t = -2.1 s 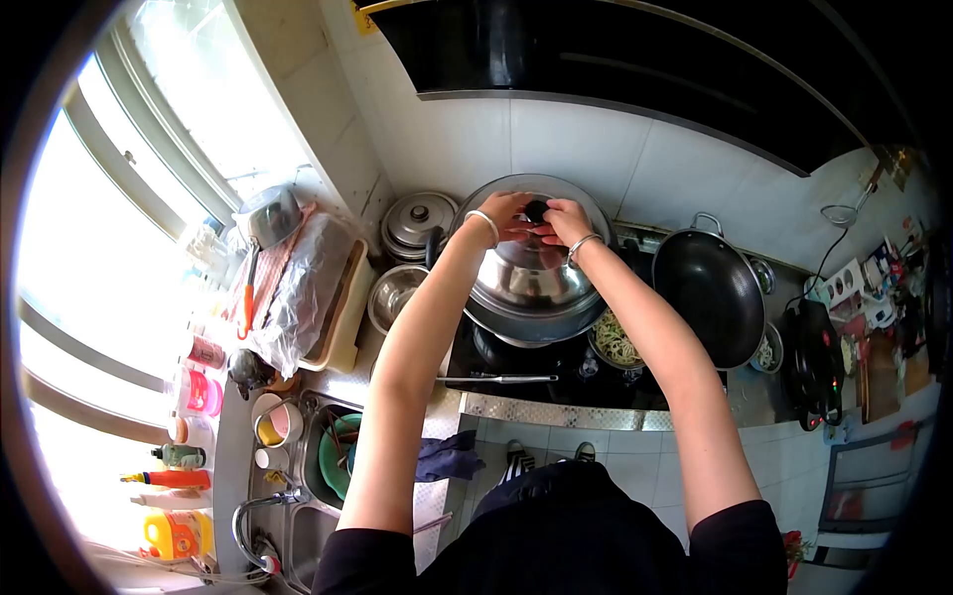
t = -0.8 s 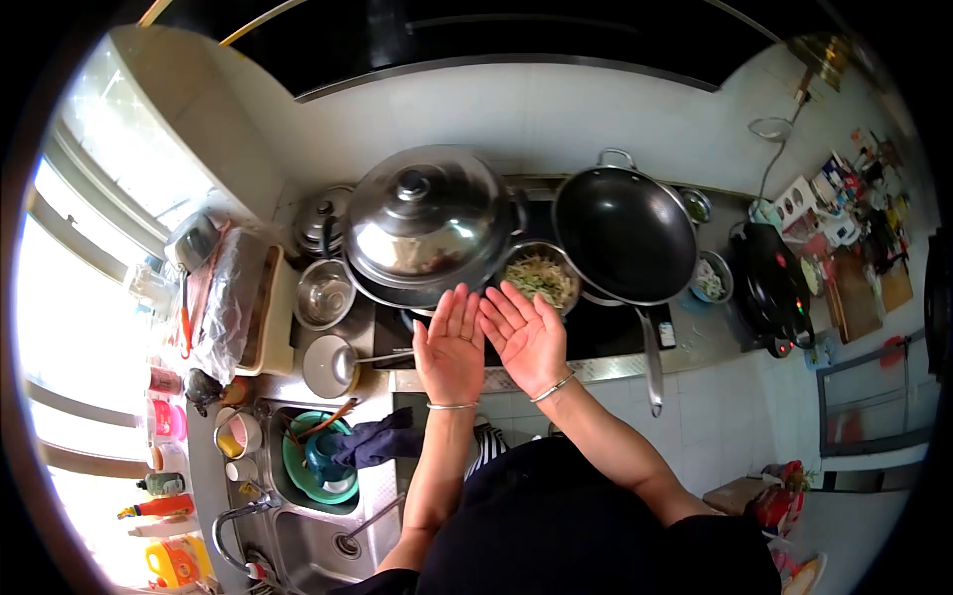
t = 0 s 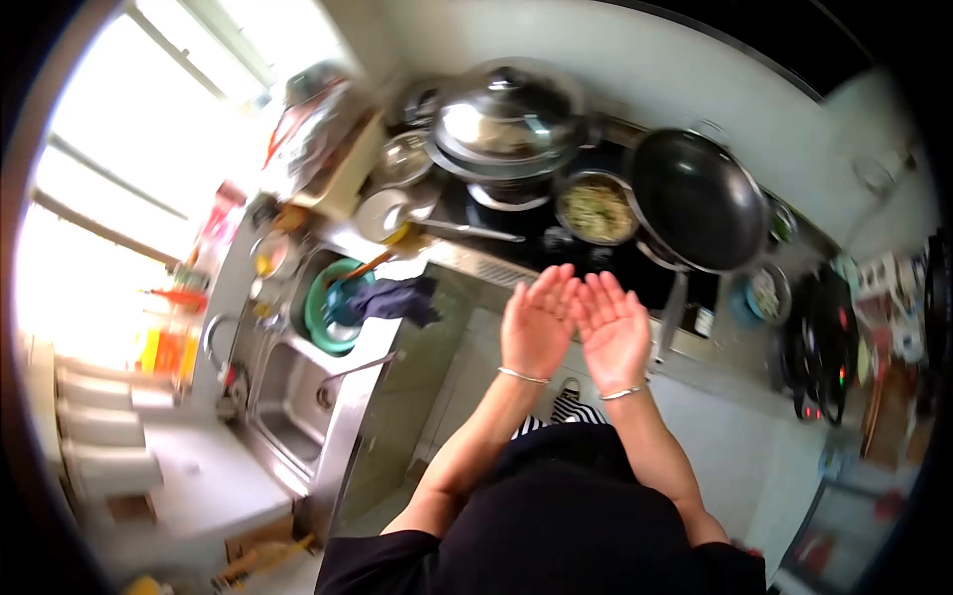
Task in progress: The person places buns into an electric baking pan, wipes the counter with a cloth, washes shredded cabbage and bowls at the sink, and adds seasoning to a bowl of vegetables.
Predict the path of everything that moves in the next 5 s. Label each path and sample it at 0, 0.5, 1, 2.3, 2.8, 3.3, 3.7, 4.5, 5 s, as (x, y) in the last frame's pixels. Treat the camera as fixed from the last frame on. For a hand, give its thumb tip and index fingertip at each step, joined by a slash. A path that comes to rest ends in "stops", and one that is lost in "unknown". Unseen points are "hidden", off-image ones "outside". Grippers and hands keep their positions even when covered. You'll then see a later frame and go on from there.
dark blue cloth: (396, 300) (396, 300) (373, 294) (530, 412) (701, 413) (743, 316) (755, 324) (782, 317) (795, 333)
left hand: (519, 286)/(556, 269) (339, 357)/(353, 338) (361, 320)/(373, 315) (523, 410)/(536, 413) (686, 425)/(685, 414) (723, 357)/(725, 334) (748, 356)/(748, 344) (768, 344)/(764, 328) (839, 417)/(845, 405)
right hand: (636, 291)/(605, 276) (395, 325)/(381, 324) (387, 280)/(391, 270) (538, 403)/(543, 394) (713, 411)/(720, 398) (737, 339)/(743, 326) (748, 336)/(744, 331) (783, 344)/(776, 333) (849, 395)/(844, 390)

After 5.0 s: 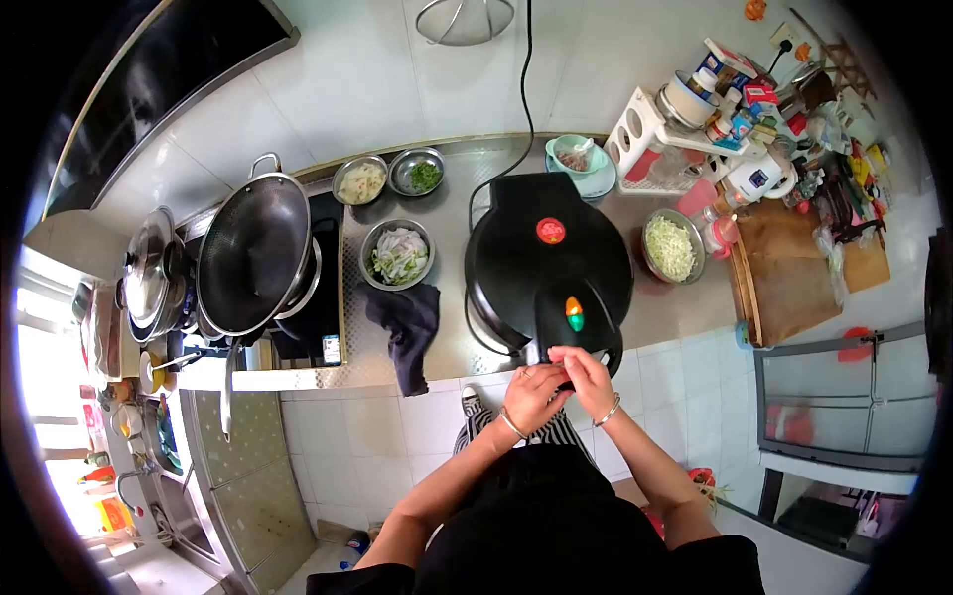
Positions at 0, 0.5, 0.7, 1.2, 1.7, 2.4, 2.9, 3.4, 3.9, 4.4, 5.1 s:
black electric baking pan lid: (551, 268) (552, 271) (562, 263) (571, 138) (546, 114) (518, 103) (526, 103) stops
left hand: (566, 395)/(567, 376) (587, 389)/(592, 378) (600, 375)/(608, 362) (622, 116)/(614, 86) (571, 109)/(577, 87) (516, 266)/(517, 256) (544, 330)/(538, 319) (570, 336)/(557, 321) (563, 330)/(551, 323) (583, 312)/(573, 303) (586, 290)/(582, 275)
right hand: (568, 359)/(556, 353) (603, 393)/(597, 372) (629, 380)/(620, 354) (644, 109)/(640, 85) (594, 26)/(593, 7) outside (579, 237)/(573, 224) (581, 310)/(584, 291) (599, 346)/(592, 337) (611, 286)/(609, 267) (615, 297)/(612, 284)

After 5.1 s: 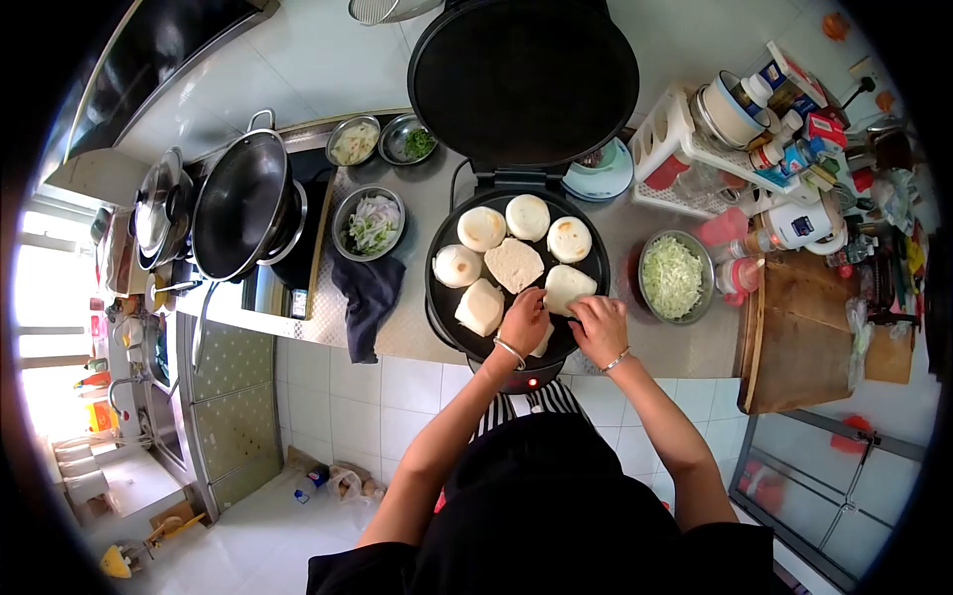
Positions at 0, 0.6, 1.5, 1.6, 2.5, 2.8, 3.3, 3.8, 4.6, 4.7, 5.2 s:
left hand: (545, 307)/(545, 289) (471, 316)/(459, 300) (478, 314)/(476, 298) (491, 287)/(488, 272) (501, 283)/(494, 271) (545, 259)/(545, 253) (558, 253)/(555, 233) (523, 244)/(521, 231) (514, 230)/(511, 214) (520, 235)/(518, 226) (470, 236)/(452, 232)
right hand: (575, 324)/(573, 309) (493, 318)/(504, 302) (521, 298)/(522, 275) (532, 273)/(548, 251) (534, 287)/(530, 273) (571, 240)/(564, 214) (573, 255)/(575, 237) (576, 248)/(574, 239) (542, 244)/(541, 229) (544, 243)/(542, 231) (496, 232)/(502, 222)

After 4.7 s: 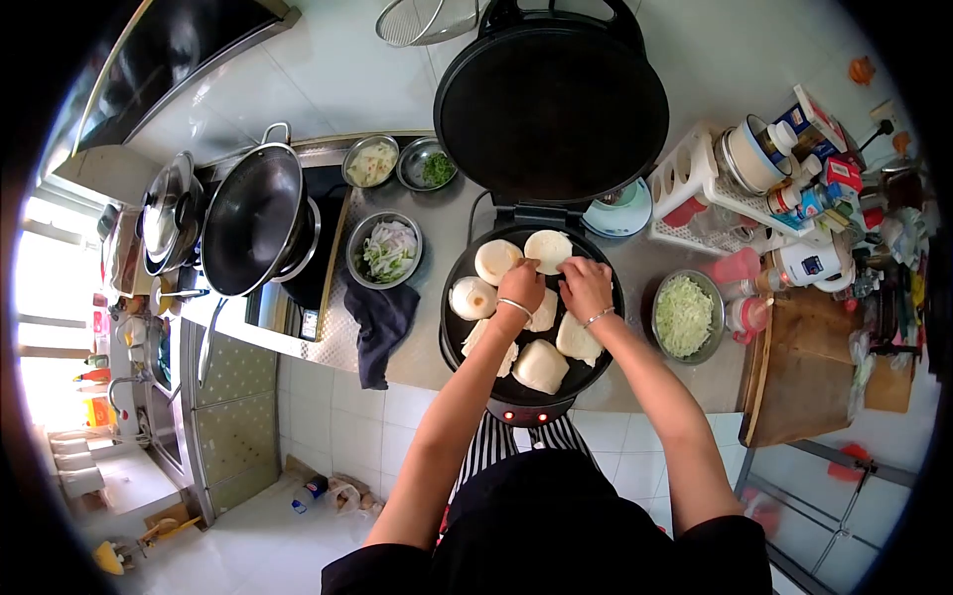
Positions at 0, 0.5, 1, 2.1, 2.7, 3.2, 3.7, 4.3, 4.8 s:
black electric baking pan lid: (551, 116) (551, 116) (551, 116) (551, 116) (551, 116) (551, 116) (551, 116) (550, 114) (560, 152)
round white bun half: (472, 297) (472, 297) (472, 297) (465, 315) (459, 313) (472, 313) stops
left hand: (539, 274)/(538, 263) (488, 272)/(471, 266) (477, 274)/(484, 257) (480, 325)/(467, 292) (462, 333)/(461, 315) (484, 361)/(477, 331) (525, 205)/(523, 175) (563, 55)/(555, 18) (538, 111)/(527, 50)
right hand: (563, 284)/(561, 271) (515, 270)/(521, 259) (521, 269)/(516, 251) (482, 315)/(484, 291) (498, 315)/(486, 309) (503, 326)/(495, 319) (546, 200)/(545, 168) outside (626, 83)/(641, 87)

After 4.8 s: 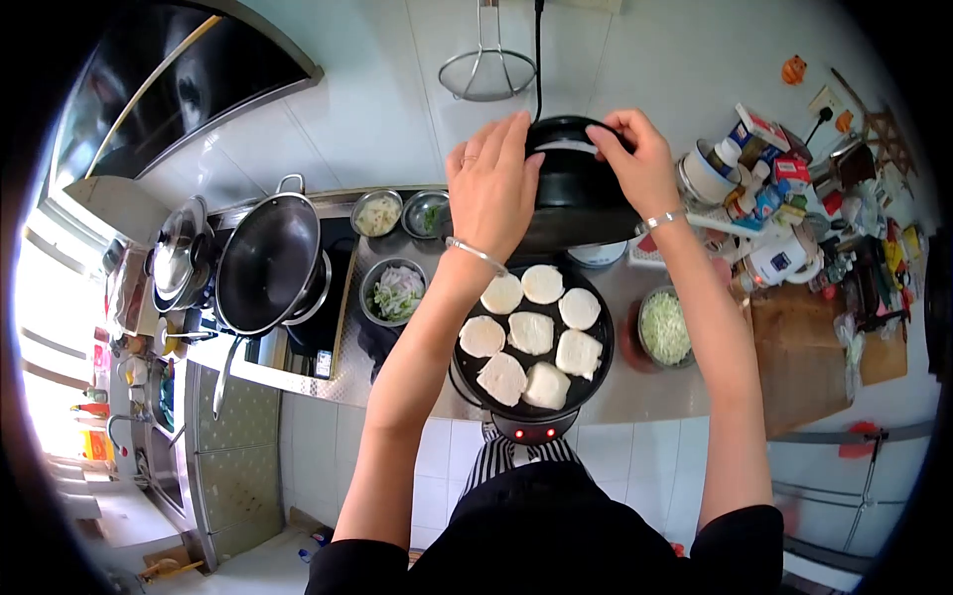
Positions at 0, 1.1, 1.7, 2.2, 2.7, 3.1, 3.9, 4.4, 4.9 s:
dark blue cloth: (380, 345) (380, 345) (380, 345) (391, 345) (497, 472) (609, 467) (621, 375) (633, 350) (699, 354)
black electric baking pan lid: (545, 193) (533, 333) stops
metal bowl of shredded cabbage: (666, 327) (666, 327) (666, 327) (666, 327) (666, 327) (666, 327) (668, 327) (663, 297) (663, 297)
left hand: (534, 156)/(526, 116) (524, 460)/(528, 451) (488, 433)/(483, 437) (403, 375)/(396, 355) (490, 481)/(489, 475) (607, 468)/(600, 461) (628, 393)/(621, 381) (642, 354)/(639, 344) (705, 376)/(704, 363)
right hand: (590, 132)/(601, 133) (556, 460)/(558, 452) (507, 448)/(514, 447) (410, 404)/(396, 375) (476, 498)/(467, 491) (616, 474)/(618, 454) (673, 365)/(666, 363) (672, 360)/(665, 357) (711, 391)/(711, 378)

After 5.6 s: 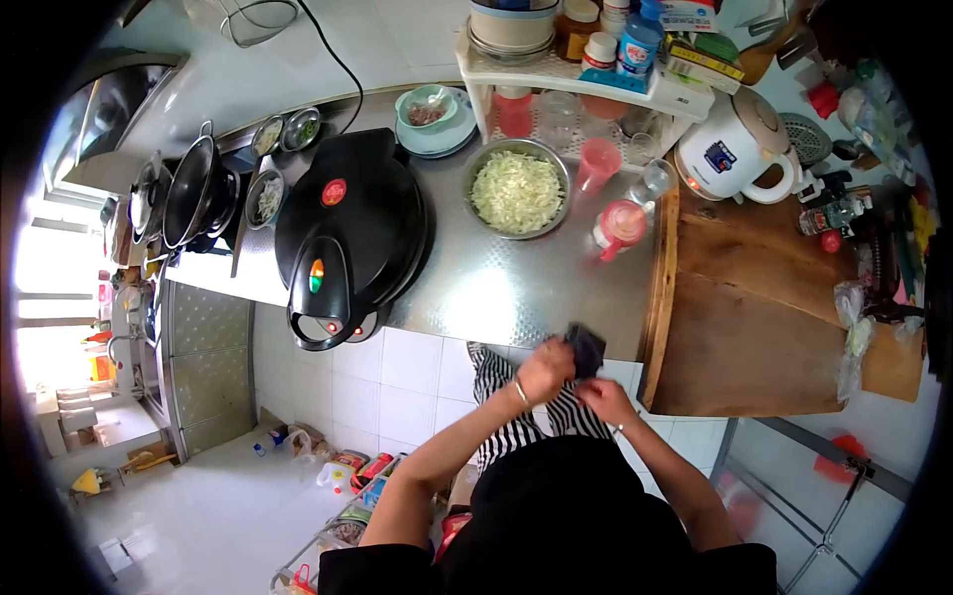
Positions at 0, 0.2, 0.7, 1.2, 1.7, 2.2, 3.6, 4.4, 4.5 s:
dark blue cloth: (582, 353) (537, 290) (466, 337) (448, 291) (629, 301) (600, 368) (464, 387) (601, 419) (615, 380)
left hand: (566, 374)/(569, 375) (522, 321)/(524, 321) (463, 349)/(464, 333) (447, 344)/(435, 324) (602, 333)/(609, 313) (578, 397)/(579, 385) (442, 378)/(452, 383) (564, 382)/(563, 372) (581, 345)/(579, 331)
right hand: (580, 391)/(577, 392) (542, 330)/(542, 329) (470, 333)/(478, 308) (448, 330)/(442, 301) (618, 329)/(625, 297) (590, 394)/(588, 372) (514, 363)/(525, 376) (624, 388)/(625, 366) (630, 356)/(635, 332)

